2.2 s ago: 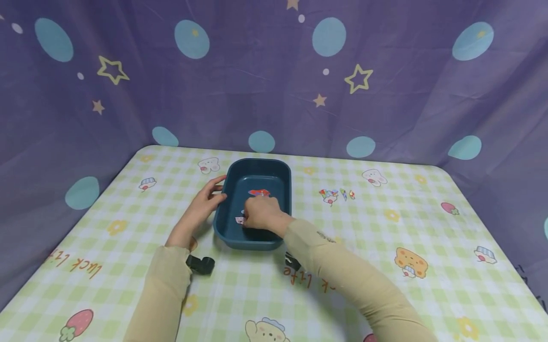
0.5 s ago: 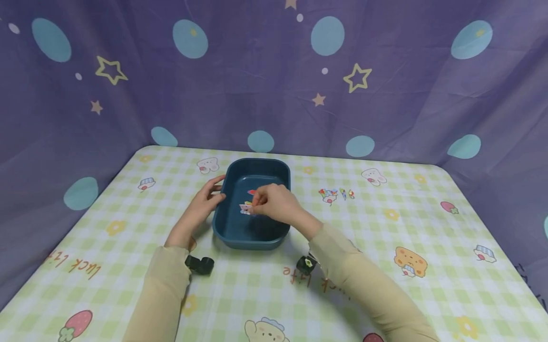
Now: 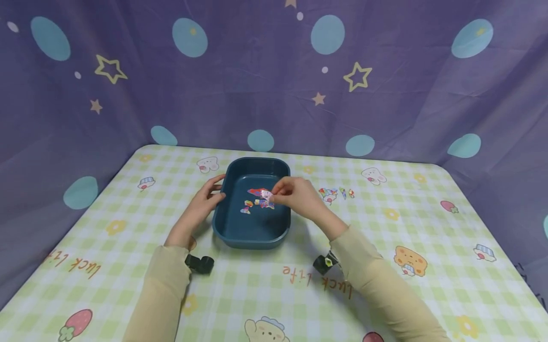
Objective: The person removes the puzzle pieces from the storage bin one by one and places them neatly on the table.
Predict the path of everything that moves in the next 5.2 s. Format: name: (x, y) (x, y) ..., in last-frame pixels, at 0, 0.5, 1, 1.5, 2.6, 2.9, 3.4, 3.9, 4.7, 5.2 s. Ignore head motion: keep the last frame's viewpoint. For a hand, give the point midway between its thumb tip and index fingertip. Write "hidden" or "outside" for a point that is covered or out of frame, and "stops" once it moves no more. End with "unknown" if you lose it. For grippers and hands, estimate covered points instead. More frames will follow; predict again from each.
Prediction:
pink and white puzzle piece: (267, 198) (295, 189) (320, 187) (346, 191) (361, 194) stops
right hand: (265, 197) (291, 190) (316, 188) (343, 191) (359, 194) (358, 194) (353, 190) (327, 183) (275, 183) (254, 193)

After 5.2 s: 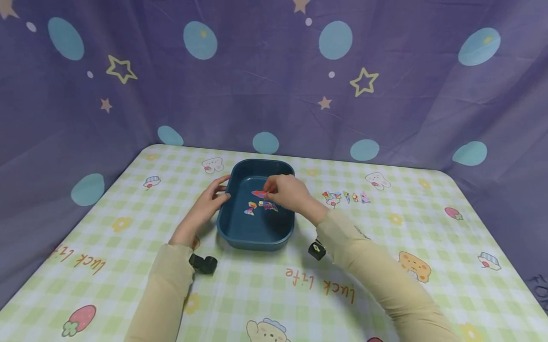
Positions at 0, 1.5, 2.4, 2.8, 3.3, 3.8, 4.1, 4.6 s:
small blue and pink puzzle piece: (249, 212) (252, 214) (258, 202) (272, 196) (304, 184) (326, 194) (329, 201) (331, 203)
right hand: (259, 195) (247, 215) (252, 207) (267, 196) (297, 184) (319, 193) (323, 199) (325, 203)

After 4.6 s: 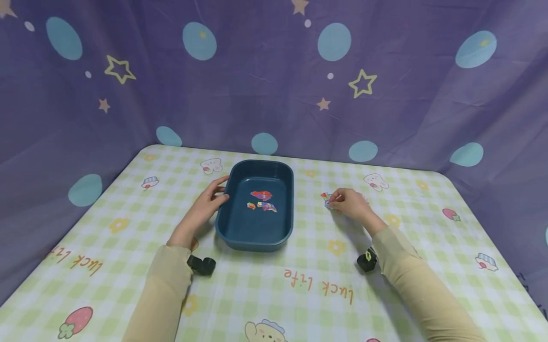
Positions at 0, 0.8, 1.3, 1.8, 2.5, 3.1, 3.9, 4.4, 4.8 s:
right hand: (323, 204) (322, 204) (310, 194) (282, 187) (259, 203) (262, 205) stops

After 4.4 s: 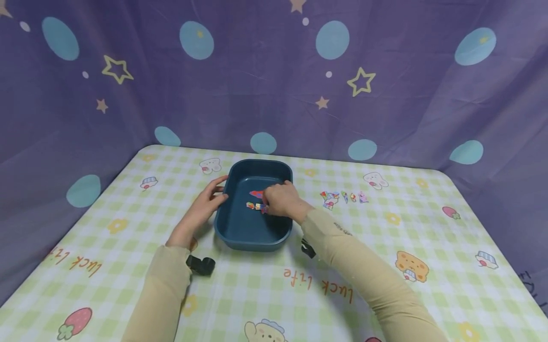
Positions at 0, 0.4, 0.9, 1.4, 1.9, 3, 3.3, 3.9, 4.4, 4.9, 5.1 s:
purple and yellow puzzle piece: (262, 208) (262, 207) (261, 198) (274, 191) (298, 188) (340, 205) (342, 207) stops
right hand: (261, 209) (259, 207) (258, 201) (270, 192) (292, 187) (339, 203) (340, 207) (337, 207) (336, 202) (309, 188) (295, 185)

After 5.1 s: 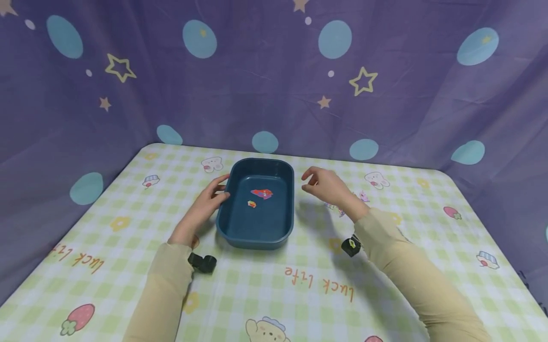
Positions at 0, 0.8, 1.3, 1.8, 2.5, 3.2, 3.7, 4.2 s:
large red puzzle piece: (262, 193) (262, 193) (258, 193) (260, 195) (259, 193) (268, 186) (290, 181) (323, 186)
right hand: (296, 184) (254, 190) (254, 193) (257, 199) (253, 196) (261, 186) (284, 185) (316, 186)

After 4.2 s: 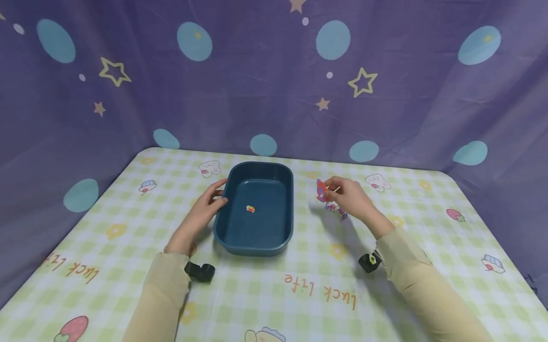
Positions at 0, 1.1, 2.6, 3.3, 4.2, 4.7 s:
large red puzzle piece: (323, 190) (356, 214) hidden (355, 215) stops
right hand: (316, 190) (352, 211) (291, 187) (246, 204) (244, 212) (244, 215)

